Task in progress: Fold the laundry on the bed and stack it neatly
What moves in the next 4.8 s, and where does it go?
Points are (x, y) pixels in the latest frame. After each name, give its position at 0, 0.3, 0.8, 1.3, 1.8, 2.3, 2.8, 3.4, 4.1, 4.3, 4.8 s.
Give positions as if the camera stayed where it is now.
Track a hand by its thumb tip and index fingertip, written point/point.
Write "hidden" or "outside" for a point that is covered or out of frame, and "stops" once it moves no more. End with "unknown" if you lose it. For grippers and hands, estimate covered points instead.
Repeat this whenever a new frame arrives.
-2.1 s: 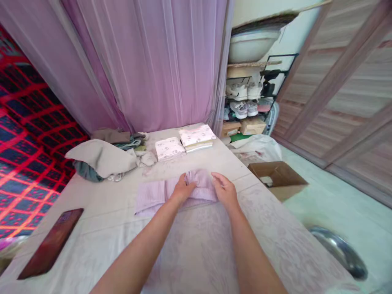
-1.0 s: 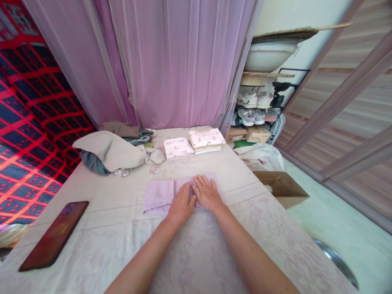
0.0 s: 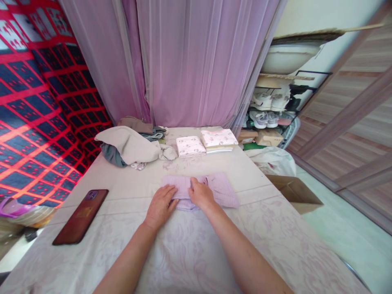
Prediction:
lilac ribbed garment: (197, 191) (197, 191) (197, 190) (196, 191) (195, 192) (198, 190) (196, 192) (205, 188) (217, 186) (220, 188) (222, 188)
left hand: (177, 200)/(178, 190) (173, 201)/(172, 194) (173, 201)/(172, 193) (171, 201)/(171, 200) (168, 201)/(168, 201) (172, 199)/(175, 190) (167, 196)/(161, 196) (192, 177)/(188, 169) (216, 209)/(213, 188) (219, 192)/(216, 186) (227, 195)/(220, 180)
right hand: (191, 188)/(191, 181) (189, 187)/(193, 187) (193, 183)/(192, 185) (187, 179)/(190, 177) (186, 180)/(187, 170) (177, 192)/(178, 181) (195, 194)/(197, 182) (206, 164)/(200, 171) (230, 185)/(223, 179) (230, 185)/(226, 175) (230, 187)/(232, 178)

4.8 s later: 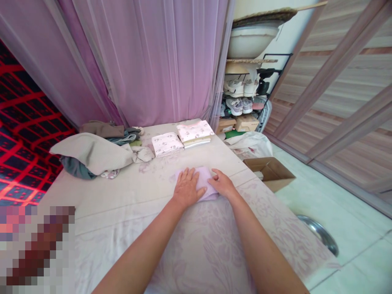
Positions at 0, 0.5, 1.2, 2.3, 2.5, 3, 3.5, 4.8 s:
lilac ribbed garment: (201, 182) (198, 184) (197, 194) (192, 202) (192, 201) (193, 193) (192, 192) (173, 184)
left hand: (205, 189)/(199, 175) (200, 186)/(195, 172) (190, 192)/(182, 187) (176, 193)/(181, 191) (175, 192)/(181, 191) (188, 206)/(184, 189) (183, 204)/(181, 191) (158, 192)/(152, 182)
right hand: (209, 180)/(211, 170) (204, 181)/(207, 181) (195, 179)/(188, 175) (184, 186)/(174, 185) (184, 186)/(173, 184) (190, 175)/(186, 175) (191, 172)/(187, 173) (181, 177)/(189, 163)

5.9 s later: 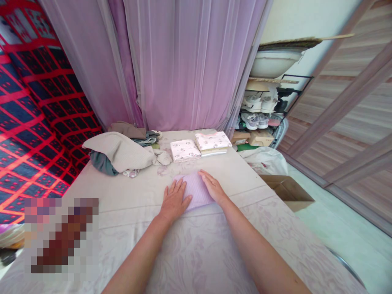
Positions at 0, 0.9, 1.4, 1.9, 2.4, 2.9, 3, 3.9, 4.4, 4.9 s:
left hand: (189, 196)/(186, 183) (190, 186)/(187, 186) (184, 181)/(190, 185) (171, 188)/(173, 185) (187, 204)/(185, 190) (181, 198)/(181, 188) (181, 198)/(180, 188) (177, 196)/(176, 187) (174, 194)/(173, 186) (174, 194)/(172, 186)
right hand: (202, 176)/(197, 174) (207, 192)/(203, 184) (191, 207)/(192, 188) (230, 184)/(229, 178) (207, 202)/(205, 192) (211, 192)/(205, 185) (204, 197)/(198, 190) (196, 203)/(192, 196) (192, 203)/(188, 196) (192, 203)/(187, 196)

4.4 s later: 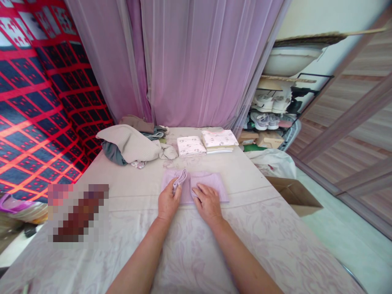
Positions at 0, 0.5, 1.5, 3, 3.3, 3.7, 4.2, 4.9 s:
left hand: (179, 187)/(178, 180) (178, 187)/(177, 180) (182, 197)/(192, 189) (193, 199)/(199, 195) (199, 193)/(198, 189) (198, 200)/(198, 196) (215, 180)/(211, 177) (213, 175)/(210, 176)
right hand: (195, 198)/(192, 191) (195, 197)/(191, 190) (223, 204)/(215, 192) (226, 201)/(223, 193) (223, 196)/(223, 193) (229, 198)/(228, 199) stops

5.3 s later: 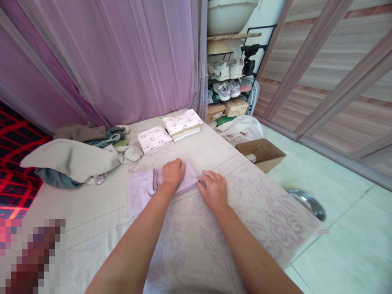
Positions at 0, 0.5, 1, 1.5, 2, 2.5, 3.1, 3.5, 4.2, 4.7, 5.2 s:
lilac ribbed garment: (164, 183) (164, 183) (161, 185) (161, 185) (162, 184) (163, 183) (163, 180) (174, 177) (176, 178) stops
left hand: (183, 164)/(181, 165) (184, 163)/(181, 163) (185, 183)/(184, 172) (155, 192)/(151, 184) (139, 186)/(142, 183) (147, 197)/(148, 183) (148, 187)/(149, 176) (163, 184)/(163, 173) (177, 180)/(170, 167) (175, 182)/(170, 169) (160, 174)/(158, 166)
right hand: (200, 181)/(198, 182) (204, 184)/(201, 183) (189, 190)/(187, 178) (167, 187)/(164, 176) (170, 182)/(166, 178) (152, 176)/(158, 187) (170, 171)/(170, 172) (190, 169)/(188, 167) (183, 168)/(176, 158) (178, 176)/(175, 167) (189, 162)/(192, 157)

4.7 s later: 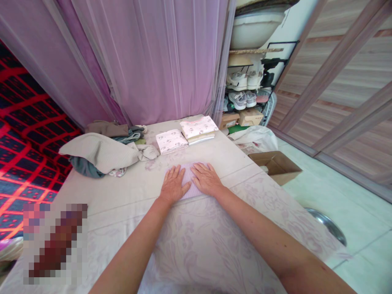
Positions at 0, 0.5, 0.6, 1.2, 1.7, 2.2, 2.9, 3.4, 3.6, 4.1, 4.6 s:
left hand: (189, 183)/(184, 170) (176, 173)/(173, 166) (174, 171)/(173, 167) (189, 185)/(189, 175) (190, 185)/(192, 186) (189, 183)/(191, 184) (186, 179)/(184, 182) (194, 193)/(192, 183) (192, 190)/(193, 182) (197, 192)/(196, 178) (195, 177)/(199, 172)
right hand: (193, 178)/(190, 168) (204, 165)/(206, 161) (204, 165)/(205, 163) (204, 167)/(207, 164) (212, 168)/(208, 168) (207, 178)/(208, 167) (207, 182)/(206, 171) (206, 181)/(204, 179) (207, 183)/(205, 180) (209, 175)/(212, 177) (209, 179)/(210, 175)

